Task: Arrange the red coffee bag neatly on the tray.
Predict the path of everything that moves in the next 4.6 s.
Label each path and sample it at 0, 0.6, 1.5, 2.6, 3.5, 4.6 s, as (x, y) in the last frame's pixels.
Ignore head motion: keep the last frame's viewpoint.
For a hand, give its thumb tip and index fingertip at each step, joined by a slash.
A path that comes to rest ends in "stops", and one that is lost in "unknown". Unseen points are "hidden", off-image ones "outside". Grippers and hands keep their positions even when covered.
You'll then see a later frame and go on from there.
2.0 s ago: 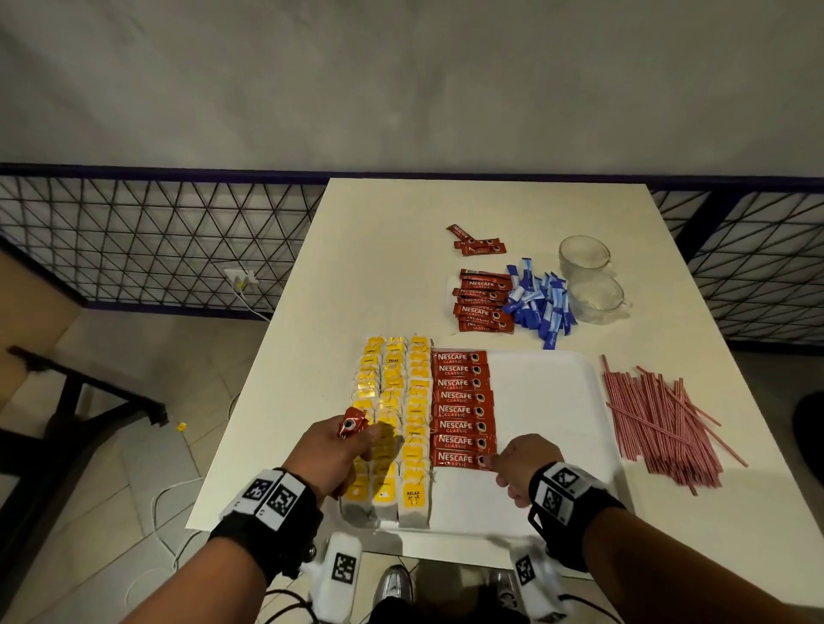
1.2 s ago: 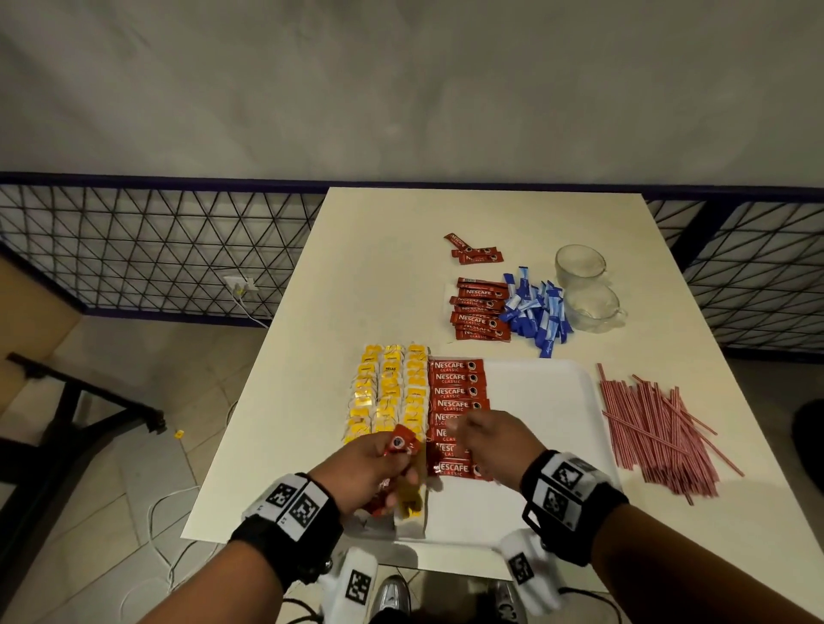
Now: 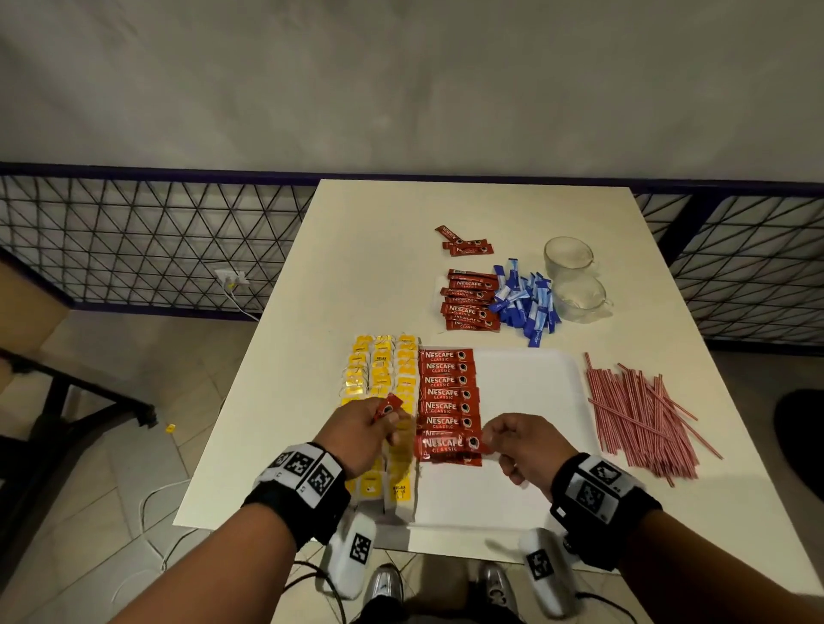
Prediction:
red Nescafe sachet: (449, 443) (448, 474) stops
red Nescafe sachet: (389, 407) (323, 440) (321, 440) (441, 433) (450, 494) (449, 488)
left hand: (395, 411)/(402, 427) (323, 443)/(318, 460) (324, 442)/(320, 462) (421, 431)/(417, 436) (315, 464)/(317, 476) (322, 460)/(320, 469)
right hand: (487, 441)/(485, 446) (481, 483)/(478, 483) (481, 468)/(482, 484) (468, 435)/(473, 440) (474, 486)/(484, 506) (482, 493)/(486, 501)

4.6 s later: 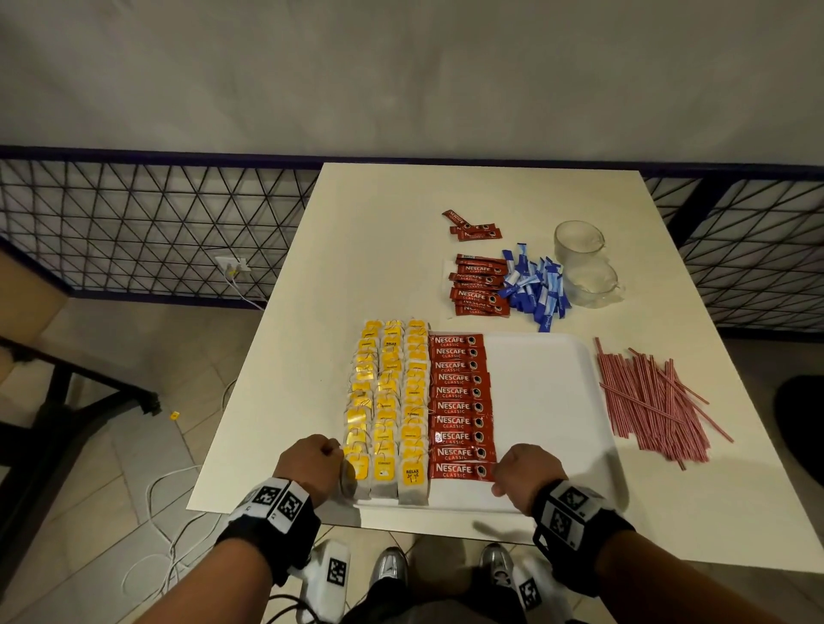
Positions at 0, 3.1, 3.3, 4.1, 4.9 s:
bunch of red Nescafe sachets: (479, 286) hidden hidden (428, 370) (333, 449)
red Nescafe sachet: hidden hidden hidden (513, 415) (466, 491)

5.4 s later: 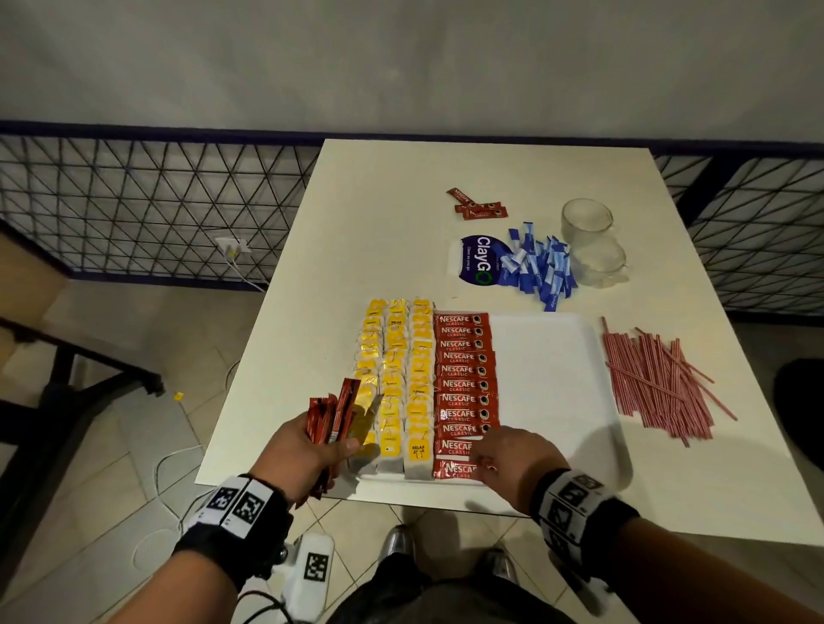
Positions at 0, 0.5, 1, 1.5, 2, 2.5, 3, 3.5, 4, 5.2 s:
bunch of red Nescafe sachets: (330, 427) (328, 436) (334, 438) (387, 435) (390, 406) (385, 419) (361, 435) (354, 436) (370, 424) (380, 396)
red Nescafe sachet: hidden hidden hidden (427, 422) (456, 396) (487, 449) (471, 474) stops
left hand: (356, 442)/(346, 431) (354, 448)/(345, 437) (361, 451)/(351, 438) (426, 456)/(422, 434) (438, 403)/(422, 394) (416, 429)/(406, 413) (390, 450)/(388, 435) (382, 447)/(373, 436) (398, 435)/(391, 422) (409, 422)/(401, 397)
right hand: (470, 465)/(468, 456) (465, 456)/(459, 447) (462, 457)/(460, 449) (450, 395)/(448, 397) (492, 398)/(488, 391) (517, 440)/(518, 446) (499, 476)/(502, 475) (494, 470)/(503, 469) (474, 423)/(461, 414) (410, 380)/(412, 387)

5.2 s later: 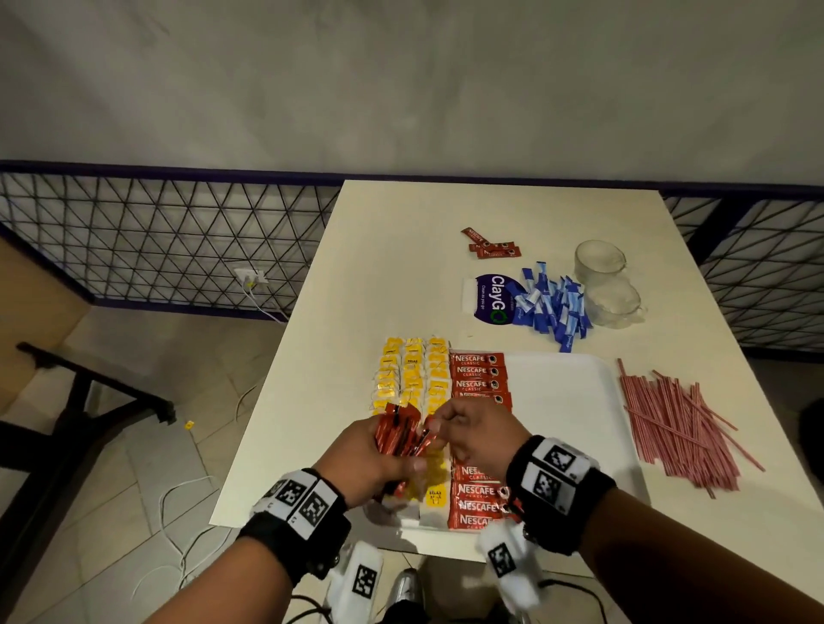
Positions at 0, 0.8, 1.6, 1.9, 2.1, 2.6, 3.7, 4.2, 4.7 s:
bunch of red Nescafe sachets: (399, 440) (399, 359) (344, 374) (340, 375) (339, 377) (343, 379) (410, 346) (410, 336) (340, 366)
red Nescafe sachet: (422, 435) (464, 372) (481, 354) (477, 357) (477, 358) (478, 357) hidden hidden (478, 356)
red Nescafe sachet: hidden hidden hidden hidden hidden hidden (445, 339) (468, 343) (482, 372)
left hand: (429, 469)/(419, 442) (427, 367)/(417, 359) (368, 387)/(357, 384) (362, 389)/(353, 383) (362, 390)/(353, 385) (366, 391)/(357, 386) (445, 359)/(430, 353) (440, 339)/(428, 335) (363, 374)/(352, 378)
right hand: (429, 424)/(431, 431) (489, 379)/(496, 372) (505, 358)/(506, 355) (500, 354)/(504, 359) (499, 355)/(507, 362) (505, 356)/(508, 366) (463, 330)/(463, 334) (495, 340)/(495, 345) (508, 378)/(508, 381)

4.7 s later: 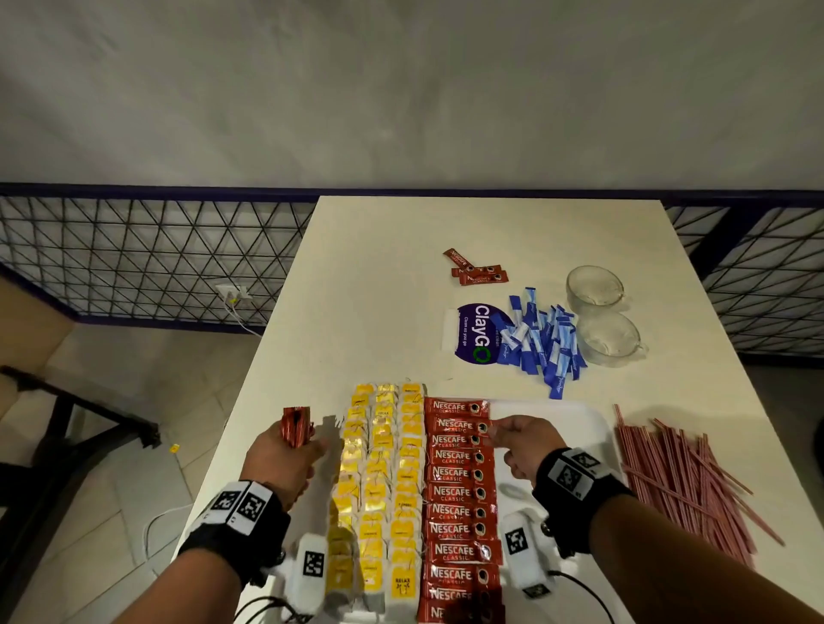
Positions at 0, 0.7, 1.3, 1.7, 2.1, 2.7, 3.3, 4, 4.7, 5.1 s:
bunch of red Nescafe sachets: (297, 428) (297, 433) (298, 435) (396, 416) (392, 416) (358, 400) (305, 424) (306, 432) (305, 435) (342, 436)
red Nescafe sachet: hidden hidden hidden hidden (419, 408) (427, 400) (466, 442) (459, 439) stops
left hand: (324, 437)/(312, 442) (325, 443)/(314, 442) (329, 444)/(315, 444) (427, 448)/(410, 431) (438, 445)/(417, 438) (394, 407)/(375, 405) (334, 431)/(313, 441) (336, 440)/(316, 450) (334, 441)/(318, 450) (372, 457)/(357, 455)
right hand: (490, 433)/(491, 436) (480, 423)/(490, 430) (482, 406)/(503, 422) (415, 400)/(414, 410) (441, 394)/(446, 399) (454, 391)/(456, 382) (497, 452)/(500, 447) (481, 433)/(490, 443) (480, 430)/(490, 450) (455, 403)/(466, 417)

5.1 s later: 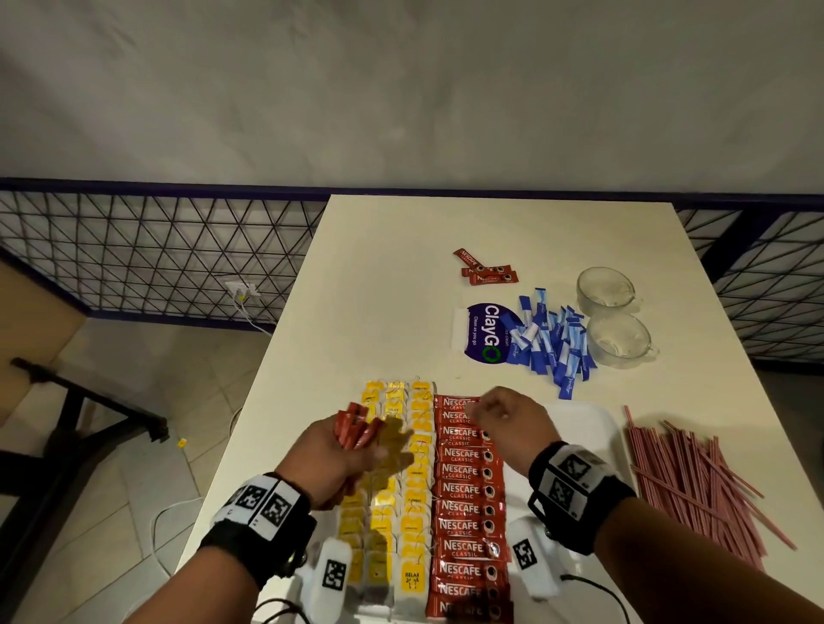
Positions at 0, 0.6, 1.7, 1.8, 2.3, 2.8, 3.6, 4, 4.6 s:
bunch of red Nescafe sachets: (354, 431) (380, 420) (315, 442) (314, 442) (315, 442) (317, 442) (419, 434) (421, 440) (387, 429)
red Nescafe sachet: hidden (434, 420) (470, 455) (470, 454) (471, 449) (469, 449) (465, 454) stops
left hand: (384, 452)/(369, 449) (421, 432)/(401, 436) (337, 450)/(327, 458) (337, 449)/(327, 459) (336, 452)/(326, 459) (337, 453)/(328, 456) (445, 462)/(428, 456) (446, 469)/(434, 457) (419, 441)/(402, 451)
right hand: (465, 401)/(476, 415) (456, 399)/(460, 413) (504, 464)/(503, 464) (505, 469)/(504, 464) (499, 457)/(505, 464) (491, 449)/(500, 458) (430, 412)/(432, 419) (451, 411)/(452, 423) (468, 399)/(467, 414)

